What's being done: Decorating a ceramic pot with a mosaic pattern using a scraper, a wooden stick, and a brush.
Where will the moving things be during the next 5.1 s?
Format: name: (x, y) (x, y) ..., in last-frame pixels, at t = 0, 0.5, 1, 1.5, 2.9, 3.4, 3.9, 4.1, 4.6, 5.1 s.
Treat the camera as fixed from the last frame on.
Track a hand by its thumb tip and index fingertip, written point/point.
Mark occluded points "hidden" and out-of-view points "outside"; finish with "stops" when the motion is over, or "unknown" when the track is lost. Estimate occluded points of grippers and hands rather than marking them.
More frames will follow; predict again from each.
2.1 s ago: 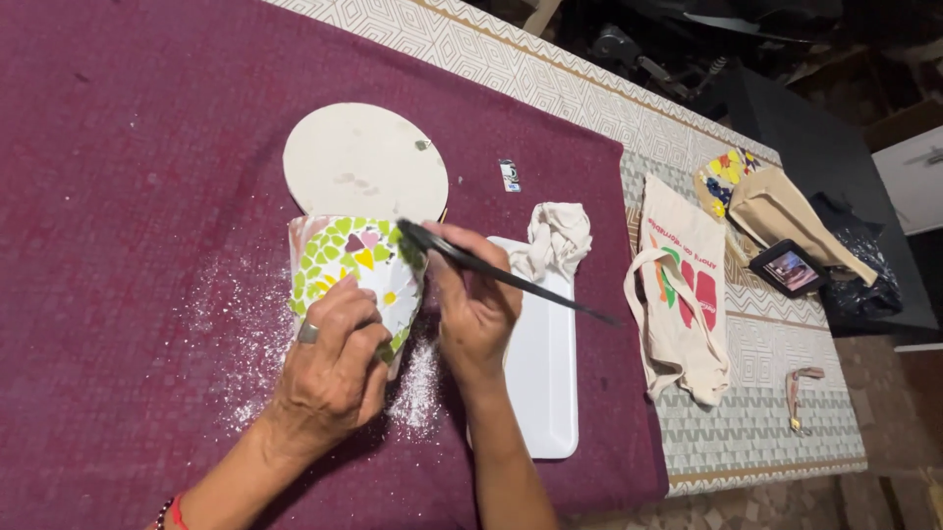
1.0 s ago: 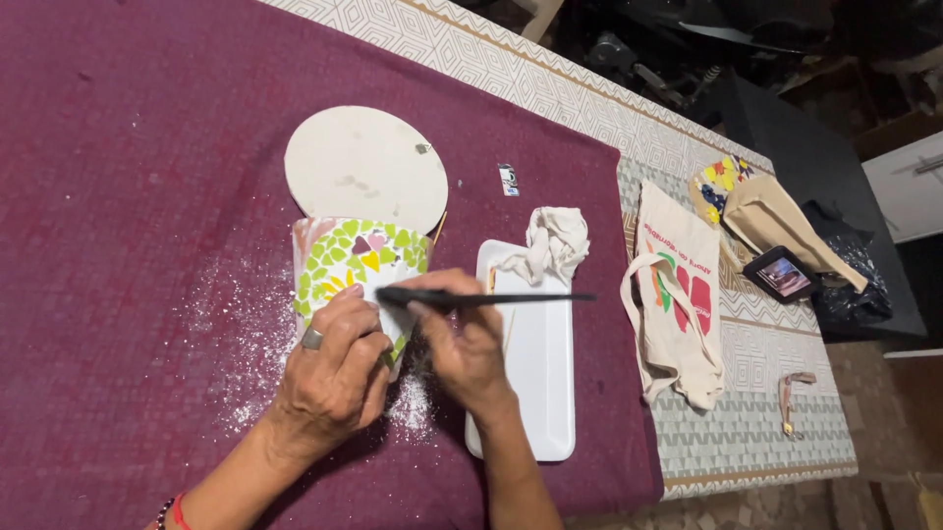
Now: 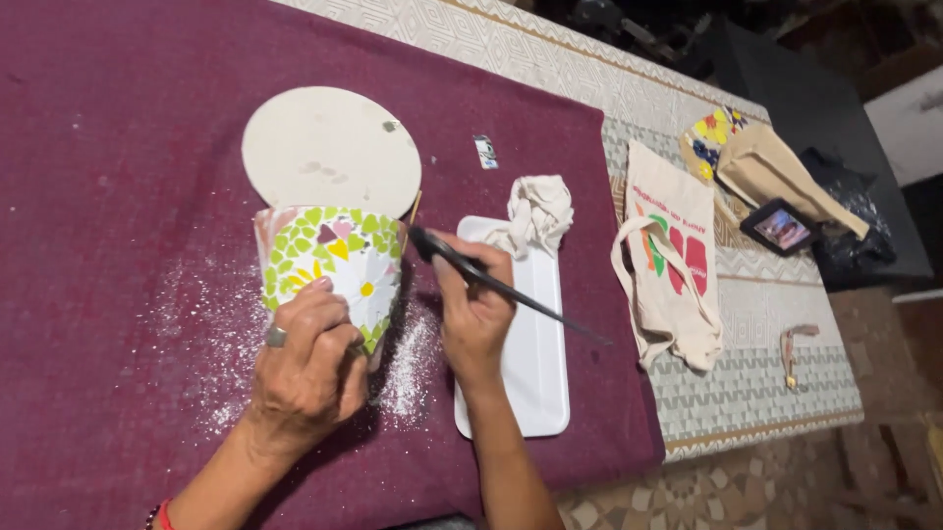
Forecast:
black long-handled brush: (504, 290) (509, 297) (503, 318) (473, 313) (474, 357) (443, 400) (439, 374) (462, 360) (460, 320) (432, 273)
left hand: (358, 346)/(352, 340) (358, 346)/(348, 338) (352, 344)/(342, 333) (350, 347)/(337, 334) (317, 348)/(312, 341) (325, 346)/(317, 341) (329, 342)/(320, 341) (328, 341)/(322, 342) (330, 342)/(321, 344) (364, 341)/(375, 337)
right hand: (437, 261)/(447, 250) (449, 272)/(462, 259) (438, 298)/(444, 284) (420, 303)/(428, 286) (424, 321)/(429, 313) (415, 347)/(411, 342) (410, 326)/(400, 326) (427, 323)/(421, 320) (437, 307)/(427, 291) (415, 308)/(444, 267)

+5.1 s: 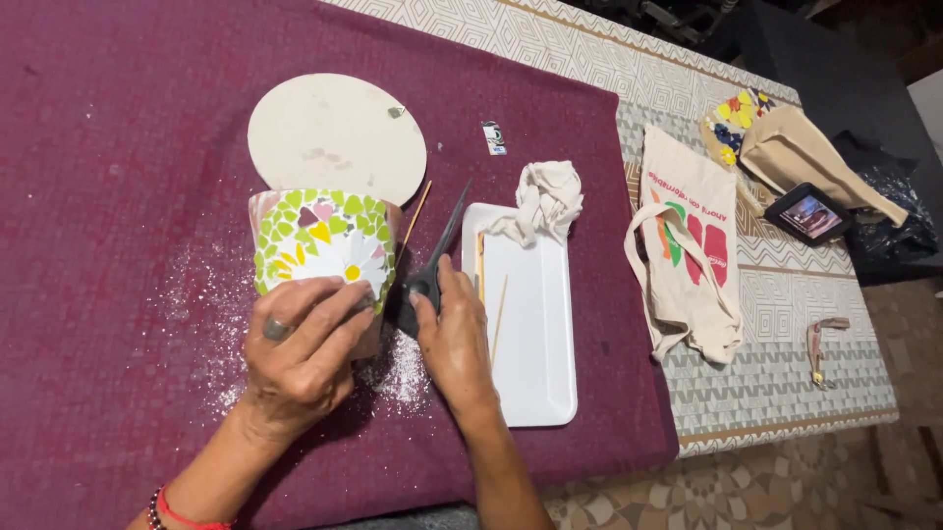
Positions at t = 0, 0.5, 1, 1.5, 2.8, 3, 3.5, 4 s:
mosaic ceramic pot: (324, 265) (331, 273) (320, 272) (325, 275) (263, 274) stops
long wooden stick: (408, 236) (408, 236) (408, 236) (418, 245) (443, 334) (442, 324) (421, 325) (433, 316)
left hand: (359, 324)/(371, 321) (414, 337)/(427, 299) (396, 326)/(436, 276) (392, 316)/(439, 269) (291, 311)/(228, 316) stops
right hand: (416, 294)/(445, 254) (406, 294)/(398, 306) (417, 288)/(416, 279) (439, 273)/(423, 277) (360, 306)/(391, 309) (364, 302)/(398, 305) (344, 304)/(371, 314) (361, 300)/(387, 306)

